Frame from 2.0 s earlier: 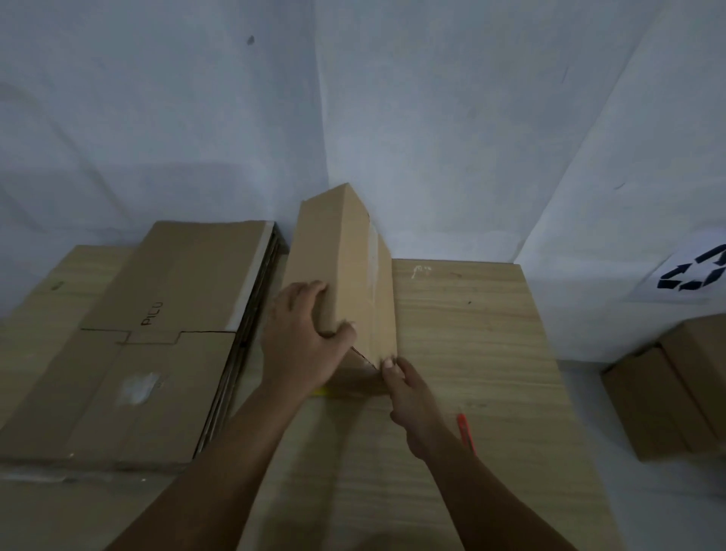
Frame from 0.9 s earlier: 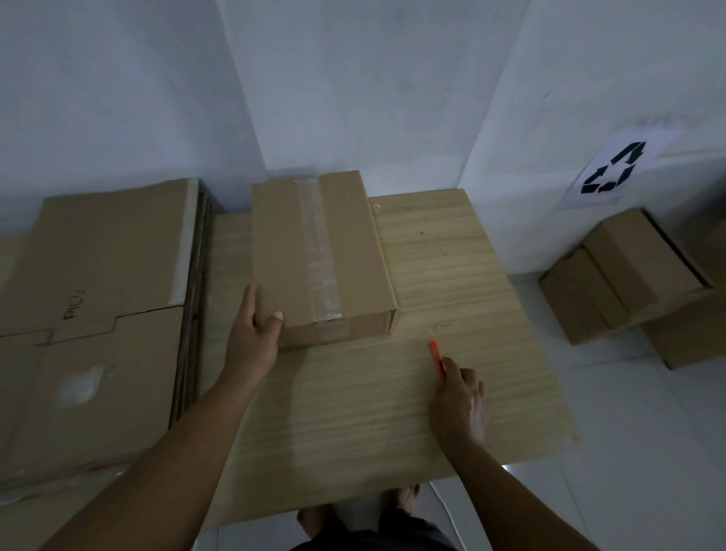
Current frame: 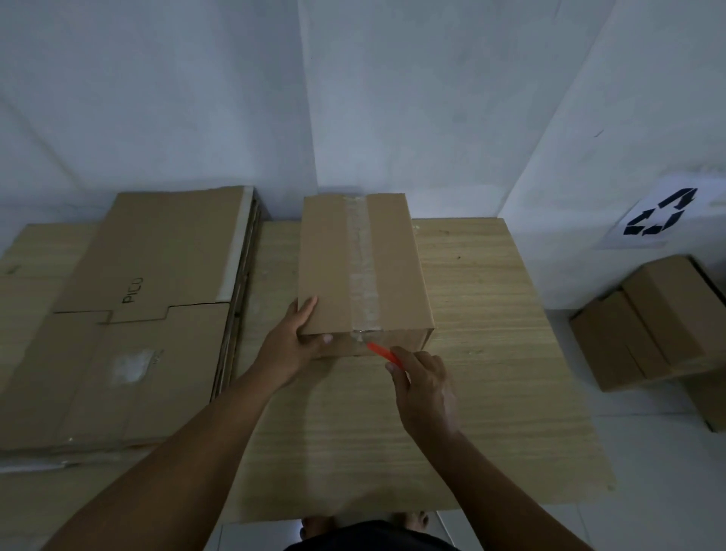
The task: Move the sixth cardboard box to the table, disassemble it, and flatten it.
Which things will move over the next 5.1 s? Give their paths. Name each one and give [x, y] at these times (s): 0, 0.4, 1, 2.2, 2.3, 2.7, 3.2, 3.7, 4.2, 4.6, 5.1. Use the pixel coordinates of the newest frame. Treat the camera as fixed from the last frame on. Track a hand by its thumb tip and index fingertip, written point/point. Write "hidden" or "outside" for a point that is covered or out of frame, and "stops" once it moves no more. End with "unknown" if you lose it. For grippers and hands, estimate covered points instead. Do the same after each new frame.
brown cardboard box with yellow printed interior: [363, 273] [363, 271] [362, 272] [374, 272] [378, 272] [373, 271] [367, 263] [366, 265] [369, 263] [375, 267] [378, 271]
red utility knife: [388, 356] [377, 353] [372, 347] [447, 331] [448, 305] [396, 220] [358, 192] [355, 193] [362, 212] [384, 266] [411, 320]
left hand: [329, 337]/[313, 296] [329, 331]/[314, 295] [328, 309]/[317, 299] [350, 311]/[332, 294] [357, 319]/[339, 302] [356, 273]/[341, 254] [349, 273]/[341, 253] [348, 273]/[339, 254] [350, 272]/[341, 252] [357, 274]/[340, 251] [359, 275]/[341, 252]
right hand: [390, 366]/[393, 352] [384, 365]/[382, 350] [370, 351]/[367, 337] [455, 354]/[450, 341] [453, 328]/[449, 313] [403, 240]/[400, 224] [367, 214]/[364, 209] [361, 210]/[361, 210] [374, 228]/[373, 238] [387, 271]/[383, 276] [422, 337]/[413, 329]

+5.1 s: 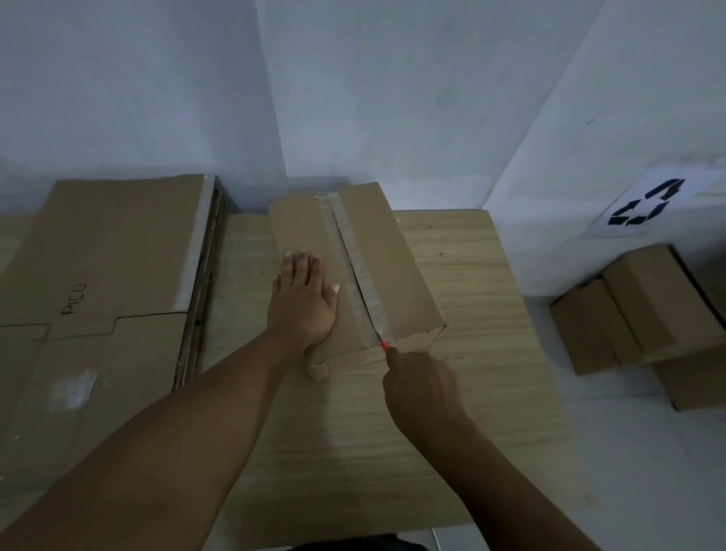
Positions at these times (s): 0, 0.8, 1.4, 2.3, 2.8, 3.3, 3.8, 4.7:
brown cardboard box with yellow printed interior: [353, 276] [345, 326] [342, 331] [341, 318] [341, 322] [341, 329] [341, 329] [348, 335]
red utility knife: [385, 345] [398, 308] [366, 211] [338, 220] [346, 225] [392, 231] [406, 226] [481, 396]
left hand: [332, 282]/[312, 255] [322, 339]/[308, 298] [312, 265]/[302, 251] [298, 238]/[298, 241] [305, 237]/[305, 242] [306, 241]/[306, 245] [297, 238]/[294, 239] [317, 383]/[304, 352]
right hand: [398, 357]/[390, 345] [411, 318]/[401, 300] [390, 211]/[372, 212] [351, 220]/[339, 224] [354, 225]/[343, 228] [395, 235]/[383, 239] [421, 243]/[410, 227] [473, 411]/[484, 397]

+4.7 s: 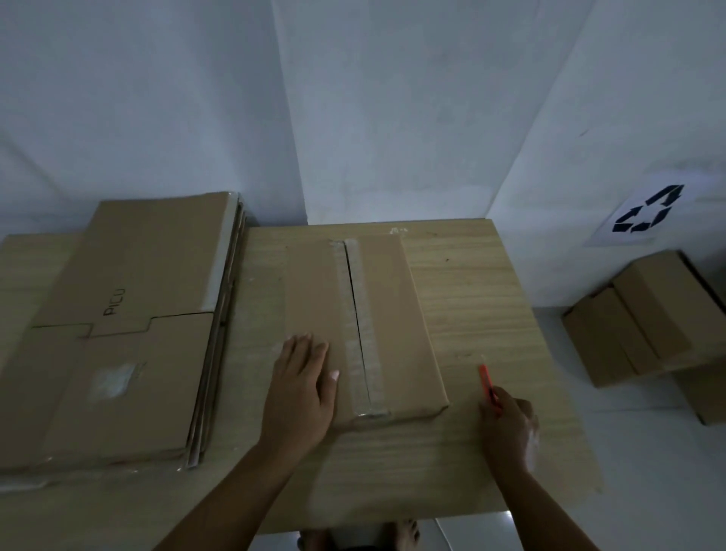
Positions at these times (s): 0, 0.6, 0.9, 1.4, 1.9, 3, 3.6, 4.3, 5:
brown cardboard box with yellow printed interior: [361, 327] [364, 308] [365, 307] [389, 310] [377, 308] [363, 305] [361, 315] [358, 326] [366, 327]
red utility knife: [489, 389] [492, 411] stops
left hand: [333, 370]/[320, 344] [337, 340]/[333, 325] [335, 336]/[332, 319] [341, 339]/[333, 326] [339, 314]/[314, 285] [282, 334]/[277, 320] [304, 362]/[277, 328] [303, 300]/[274, 271] [297, 311]/[283, 292]
right hand: [482, 404]/[493, 391] [364, 347]/[379, 327] [393, 327]/[392, 309] [450, 356]/[461, 346] [402, 362]/[436, 333] [374, 294]/[387, 279] [373, 405]/[371, 373] [382, 287]/[376, 256] [376, 241]/[383, 216]

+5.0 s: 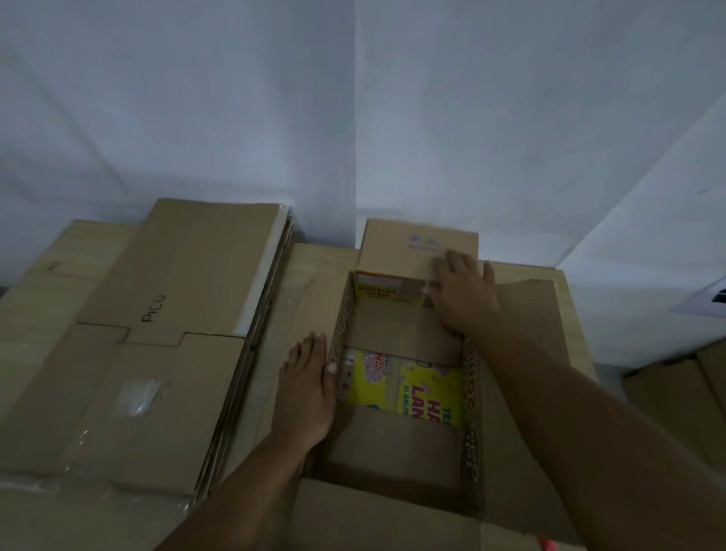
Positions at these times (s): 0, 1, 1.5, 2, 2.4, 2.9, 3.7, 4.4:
brown cardboard box with yellow printed interior: [403, 386] [393, 407] [331, 437] [366, 412] [391, 415] [382, 409] [386, 427] [392, 408]
left hand: [330, 360]/[318, 331] [211, 420]/[219, 401] [201, 418]/[208, 392] [350, 446]/[359, 392] [384, 453]/[386, 394] [286, 439]/[282, 391] [393, 502]/[399, 431] [346, 411]/[349, 352]
right hand: [428, 287]/[439, 258] [265, 468]/[267, 401] [246, 409]/[267, 345] [432, 432]/[557, 411] [474, 445]/[596, 421] [384, 426]/[413, 369] [496, 395]/[470, 358] [373, 413]/[395, 356]

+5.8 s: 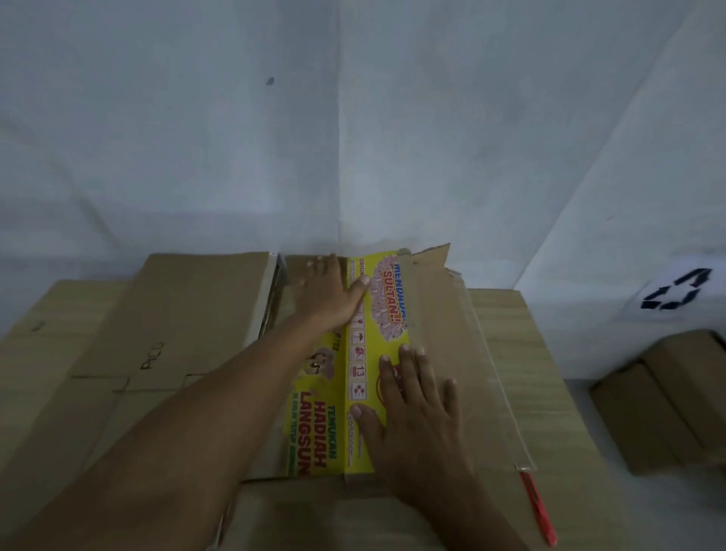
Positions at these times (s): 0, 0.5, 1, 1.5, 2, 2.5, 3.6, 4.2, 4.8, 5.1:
brown cardboard box with yellow printed interior: [380, 369] [377, 367] [398, 391] [387, 397] [374, 429] [379, 447] [149, 453] [135, 395] [128, 394] [126, 388]
left hand: [366, 275]/[330, 253] [359, 292]/[336, 264] [387, 432]/[347, 395] [335, 373]/[329, 391] [316, 414]/[288, 399] [305, 461]/[282, 444] [49, 446]/[45, 405] [48, 404]/[40, 385] [47, 396]/[42, 369] [142, 406]/[168, 388]
right hand: [358, 401]/[384, 374] [369, 392]/[385, 354] [415, 372]/[428, 336] [434, 400]/[421, 384] [422, 445]/[434, 418] [439, 455]/[474, 428] [274, 437]/[299, 398] [223, 387]/[255, 361] [217, 394]/[263, 370] [277, 426]/[296, 420]

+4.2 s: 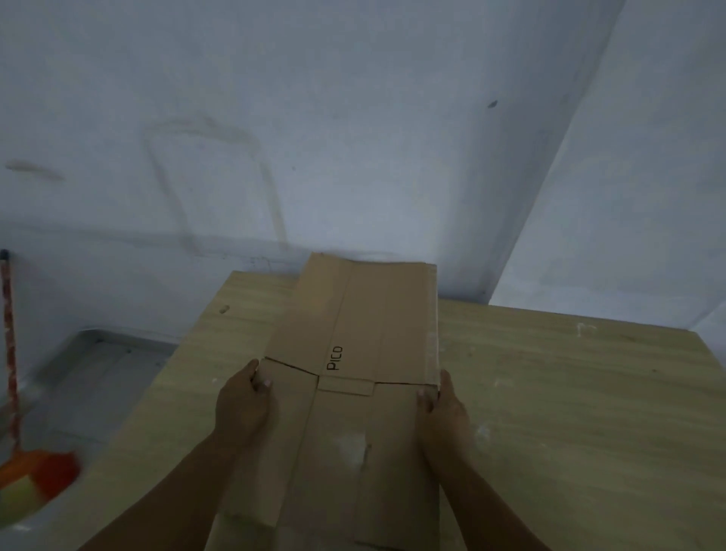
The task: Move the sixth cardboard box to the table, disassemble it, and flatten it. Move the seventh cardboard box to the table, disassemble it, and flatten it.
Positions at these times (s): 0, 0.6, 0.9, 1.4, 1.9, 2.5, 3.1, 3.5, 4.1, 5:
left hand: [267, 382]/[255, 364] [272, 375]/[262, 350] [380, 399]/[384, 385] outside outside outside outside outside outside outside
right hand: [423, 392]/[446, 370] [412, 397]/[450, 380] [504, 441]/[513, 437] outside unknown

